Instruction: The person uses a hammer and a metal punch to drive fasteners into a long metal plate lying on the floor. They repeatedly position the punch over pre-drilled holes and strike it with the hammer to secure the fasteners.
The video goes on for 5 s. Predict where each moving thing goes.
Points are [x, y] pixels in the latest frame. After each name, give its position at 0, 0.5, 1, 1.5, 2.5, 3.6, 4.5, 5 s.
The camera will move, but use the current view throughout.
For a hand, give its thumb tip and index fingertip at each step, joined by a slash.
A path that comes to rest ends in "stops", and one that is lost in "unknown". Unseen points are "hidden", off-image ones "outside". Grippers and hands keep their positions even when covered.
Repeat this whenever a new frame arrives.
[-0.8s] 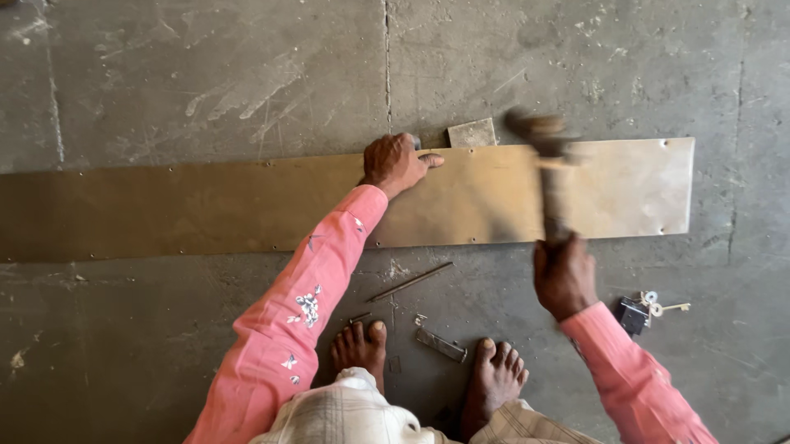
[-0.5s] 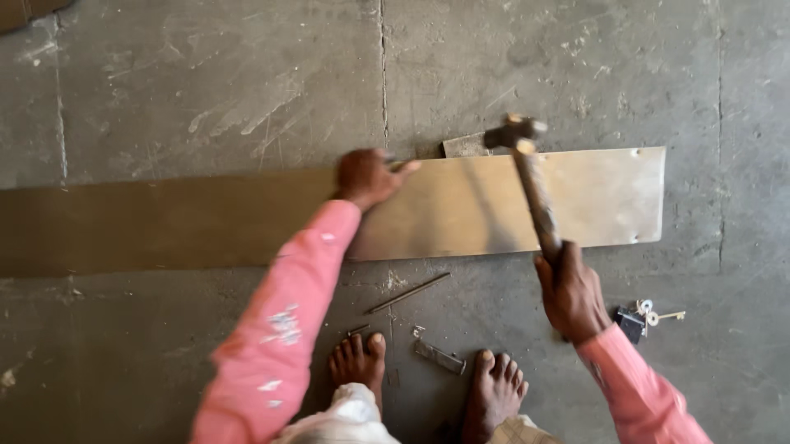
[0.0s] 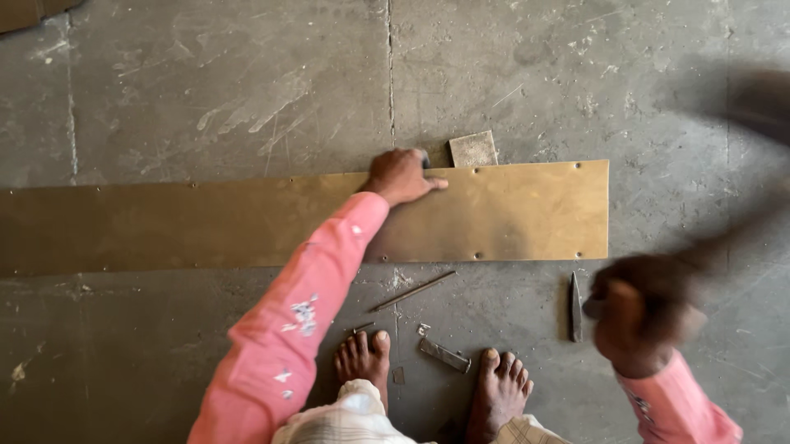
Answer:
long brass-colored metal plate: [302, 221] [300, 215] [296, 215] [300, 170] [297, 168] [273, 173] [270, 171] [263, 191]
ball-peen hammer with wooden handle: [747, 222] [669, 216] [517, 213] [638, 210] [517, 231] [710, 258] [574, 237] [571, 221]
left hand: [439, 182]/[415, 165] [447, 180]/[423, 163] [446, 180]/[423, 165] [444, 146]/[414, 110] [446, 145]/[420, 103] [466, 130]/[431, 109] [466, 129]/[430, 110] [433, 129]/[403, 124]
right hand: [616, 281]/[612, 281] [577, 271]/[579, 273] [536, 266]/[556, 262] [592, 294]/[602, 287] [545, 285]/[565, 281] [604, 301]/[600, 309] [554, 282]/[574, 273] [565, 291]/[579, 292]

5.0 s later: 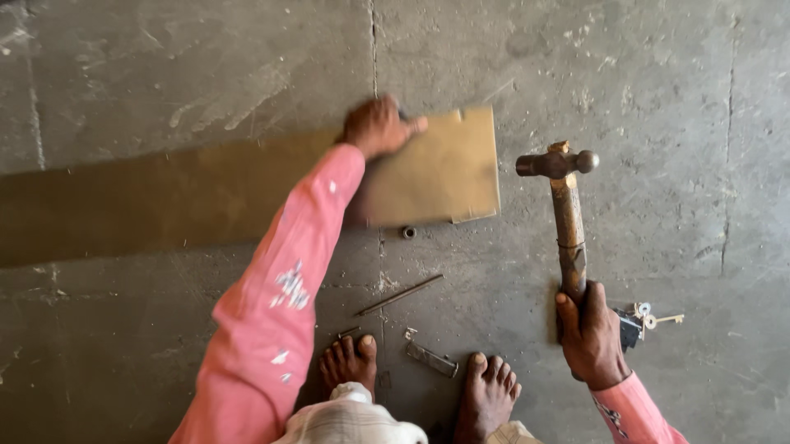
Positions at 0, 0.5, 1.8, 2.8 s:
long brass-colored metal plate: [244, 191] [241, 226] [234, 276] [228, 277]
ball-peen hammer with wooden handle: [568, 222] [675, 269] [565, 196] [565, 196]
left hand: [423, 123]/[392, 116] [431, 169]/[411, 169] [428, 249]/[408, 246] [428, 256]/[403, 254]
right hand: [561, 292]/[574, 293] [557, 264]/[558, 269] [491, 229]/[502, 186] [485, 226]/[489, 184]

